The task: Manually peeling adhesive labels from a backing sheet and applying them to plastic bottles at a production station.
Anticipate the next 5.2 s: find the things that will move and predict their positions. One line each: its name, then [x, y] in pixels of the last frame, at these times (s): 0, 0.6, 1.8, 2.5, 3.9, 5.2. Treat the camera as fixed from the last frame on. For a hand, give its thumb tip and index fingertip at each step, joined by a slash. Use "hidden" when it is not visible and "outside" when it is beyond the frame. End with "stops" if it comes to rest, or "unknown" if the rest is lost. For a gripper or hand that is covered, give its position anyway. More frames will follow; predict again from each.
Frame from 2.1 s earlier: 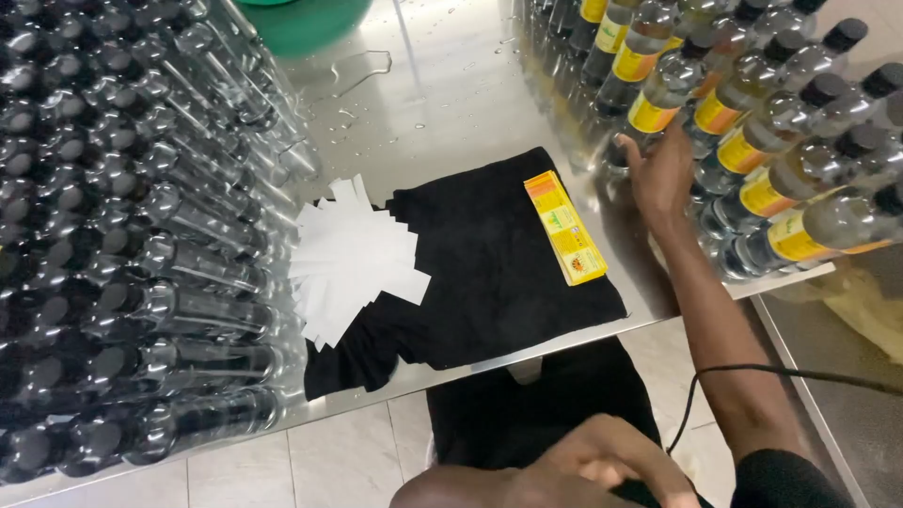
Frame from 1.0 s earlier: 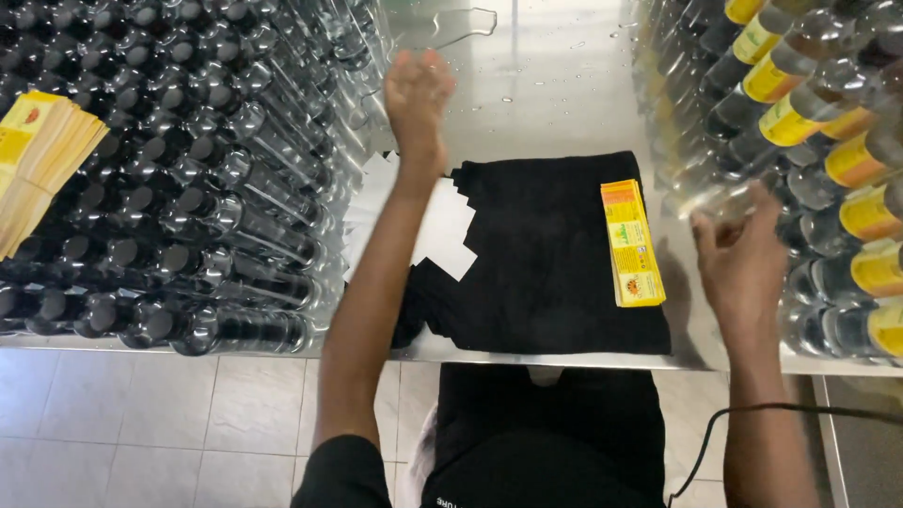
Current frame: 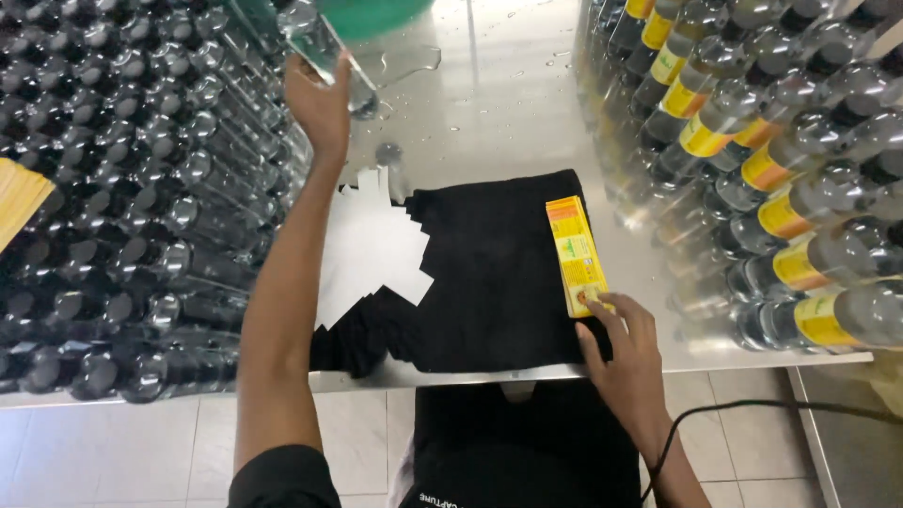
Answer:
clear plastic bottle with black cap: [330, 59] [492, 283] [501, 291] stops
yellow adhesive label: [576, 255] [577, 267] [561, 299] [568, 342] [593, 361] [580, 301]
white backing strip: hidden hidden [561, 299] [568, 342] [570, 362] [374, 262]
left hand: [343, 59]/[311, 63] [507, 274]/[481, 276] [491, 295]/[493, 267] [544, 337]/[548, 329] [505, 402]/[534, 380] [388, 271]/[400, 265]
right hand: [581, 332]/[588, 302] [568, 336]/[569, 303] [619, 336]/[638, 318] [549, 349]/[556, 325] [670, 369]/[675, 360] [627, 359]/[622, 354]

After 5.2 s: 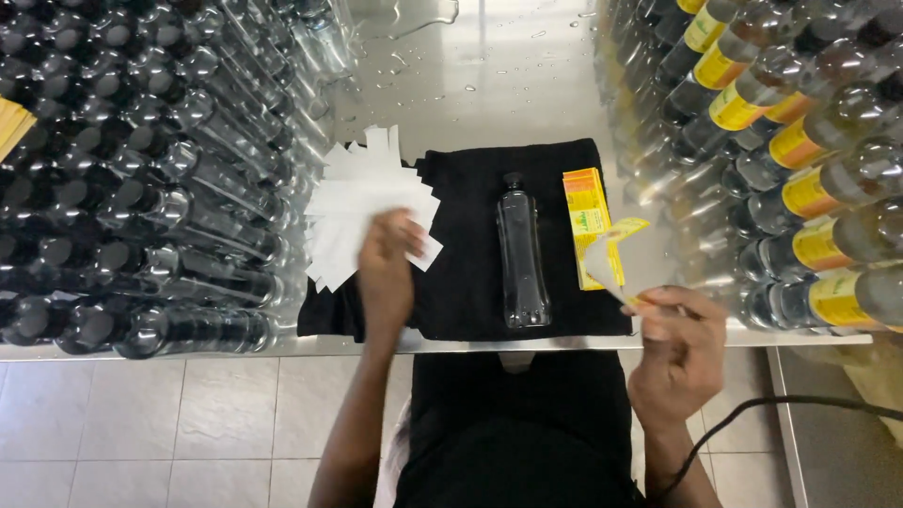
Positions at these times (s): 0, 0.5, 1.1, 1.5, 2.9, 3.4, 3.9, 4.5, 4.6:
clear plastic bottle with black cap: [521, 254] [521, 254] [530, 239] [524, 235] [517, 248] stops
yellow adhesive label: [607, 258] [478, 297] [436, 268] [479, 242] [525, 242] stops
left hand: [403, 221]/[414, 217] [444, 281]/[449, 276] [412, 265]/[405, 258] [453, 247]/[441, 238] [495, 238]/[485, 233] [494, 239]/[490, 233] stops
right hand: [652, 317]/[646, 313] [556, 324]/[556, 287] [524, 288]/[565, 230] [511, 281]/[551, 217] [548, 234]/[556, 233] [549, 229]/[560, 224] stops

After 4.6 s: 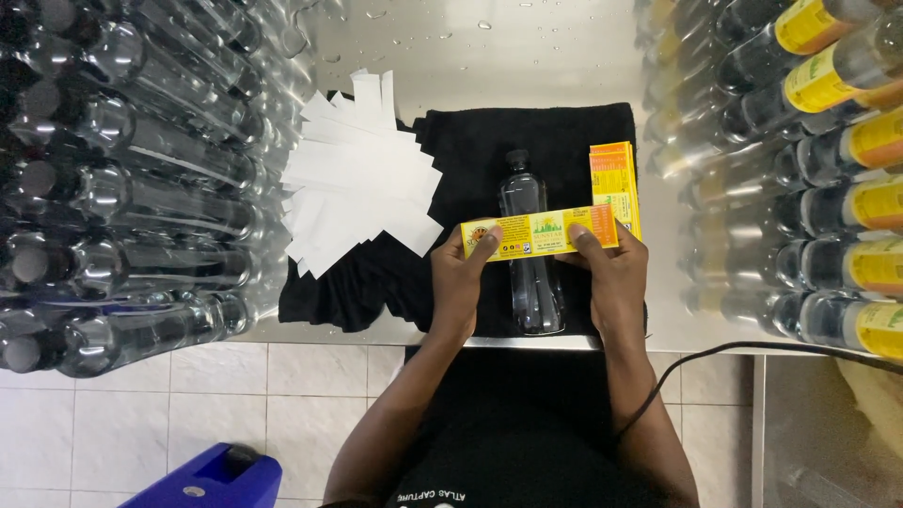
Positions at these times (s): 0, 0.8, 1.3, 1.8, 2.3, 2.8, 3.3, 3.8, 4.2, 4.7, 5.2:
clear plastic bottle with black cap: [529, 246] [529, 246] [529, 246] [523, 253] [573, 262] [522, 290] [497, 297] [496, 318] [497, 319] [513, 305] [529, 290]
yellow adhesive label: [539, 233] [540, 232] [533, 230] [524, 248] [562, 288] [519, 314] [497, 323] [503, 354] [506, 355] [524, 338] [539, 301]
left hand: [503, 231]/[499, 226] [505, 232]/[500, 228] [504, 230]/[496, 226] [501, 241]/[497, 227] [505, 341]/[465, 274] [449, 313]/[490, 260] [425, 300]/[464, 245] [437, 307]/[482, 277] [455, 303]/[484, 290] [456, 303]/[520, 278] [532, 312]/[525, 252]
right hand: [570, 228]/[583, 214] [572, 226]/[583, 213] [563, 230]/[574, 223] [523, 289]/[574, 246] [529, 330]/[554, 282] [522, 324]/[572, 286] [507, 340]/[556, 303] [499, 366]/[542, 325] [499, 373]/[536, 332] [511, 363]/[554, 321] [530, 360]/[542, 306]

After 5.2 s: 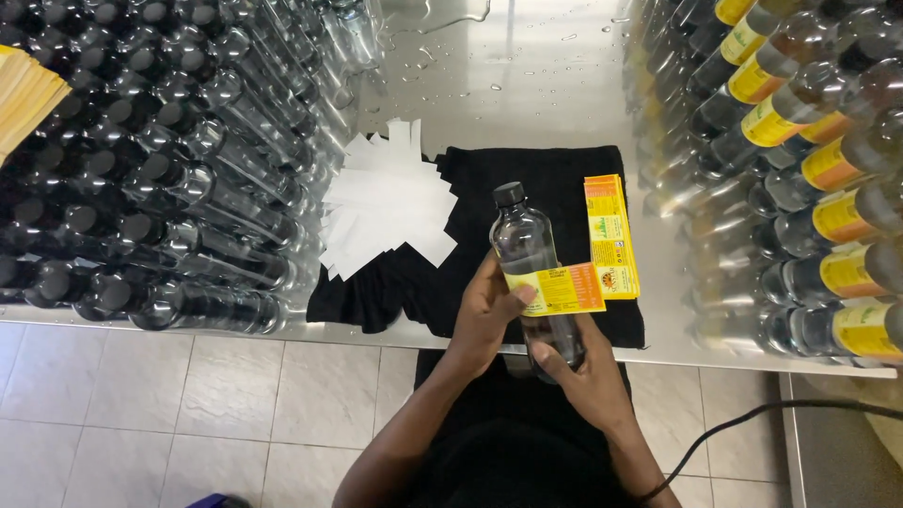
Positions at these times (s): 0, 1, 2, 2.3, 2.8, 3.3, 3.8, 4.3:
yellow adhesive label: [542, 292] [536, 297] [536, 295] [526, 304] [527, 305] [530, 304] [533, 301] [535, 298]
left hand: [535, 291]/[529, 249] [541, 285]/[528, 250] [551, 304]/[542, 256] [519, 285]/[537, 249] [533, 292]/[539, 254] [562, 320]/[550, 263] [554, 299]/[541, 245] [547, 283]/[545, 254]
right hand: [534, 345]/[546, 305] [563, 306]/[575, 315] [542, 347]/[546, 307] [516, 363]/[566, 289] [520, 361]/[580, 289] [527, 358]/[589, 291] [526, 359]/[592, 299] [532, 353]/[596, 297]

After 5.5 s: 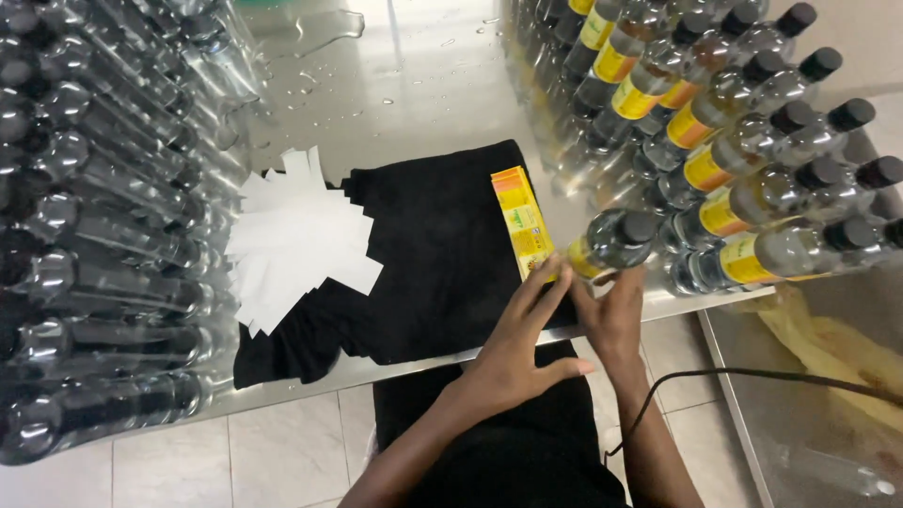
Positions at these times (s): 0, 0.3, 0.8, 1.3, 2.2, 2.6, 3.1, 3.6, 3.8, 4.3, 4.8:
clear plastic bottle with black cap: [602, 250] [653, 178] [654, 136] [646, 138] stops
clear plastic bottle with black cap: hidden hidden hidden hidden [185, 11] [388, 183] [451, 274] stops
yellow adhesive label: [584, 257] [642, 185] [648, 140] stops
yellow adhesive label: hidden hidden hidden hidden [525, 221] [524, 227] [521, 238] [501, 258] [490, 262] [519, 316] [545, 321]
white backing strip: hidden hidden hidden hidden hidden hidden hidden [502, 259] [489, 264] [518, 316] [545, 321]
left hand: [593, 372]/[564, 267] [557, 352]/[550, 292] [496, 316]/[489, 275] [276, 113]/[233, 89] outside [393, 175]/[375, 178] [464, 264]/[432, 266] [445, 266]/[433, 240] [436, 269]/[440, 260] [495, 310]/[497, 298] [517, 320]/[521, 317]
right hand: [559, 266]/[605, 250] [608, 201]/[653, 188] [619, 168]/[674, 146] [593, 209]/[632, 179] [538, 283]/[542, 254] [537, 289]/[522, 259] [550, 286]/[537, 273] [558, 277]/[573, 262] [543, 288]/[560, 269] [498, 319]/[501, 297] [558, 305]/[567, 309]

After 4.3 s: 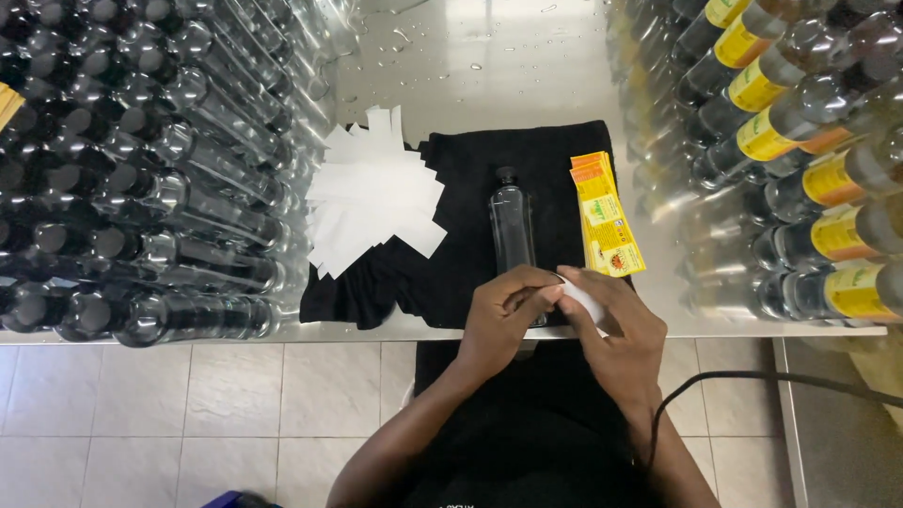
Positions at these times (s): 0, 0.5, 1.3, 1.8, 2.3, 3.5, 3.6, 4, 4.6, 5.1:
yellow adhesive label: [581, 301] [607, 311] [584, 319] [613, 280] [557, 279] [506, 268] [517, 261] [525, 267] [528, 246] [529, 236]
white backing strip: [581, 301] [608, 311] [581, 331] [613, 280] [472, 257] hidden hidden hidden hidden hidden
left hand: [558, 291]/[561, 279] [579, 305]/[583, 302] [577, 303]/[582, 276] [604, 364]/[604, 303] [433, 242]/[455, 242] [492, 263]/[492, 253] [495, 266]/[494, 254] [507, 276]/[509, 267] [501, 239]/[490, 230] [502, 226]/[499, 231]
right hand: [560, 299]/[567, 278] [626, 296]/[635, 302] [612, 312]/[614, 293] [603, 329]/[604, 321] [611, 316]/[614, 307] [610, 285]/[615, 241] [610, 300]/[588, 255] [561, 261]/[560, 259] [555, 240]/[563, 242] [559, 231]/[562, 232]

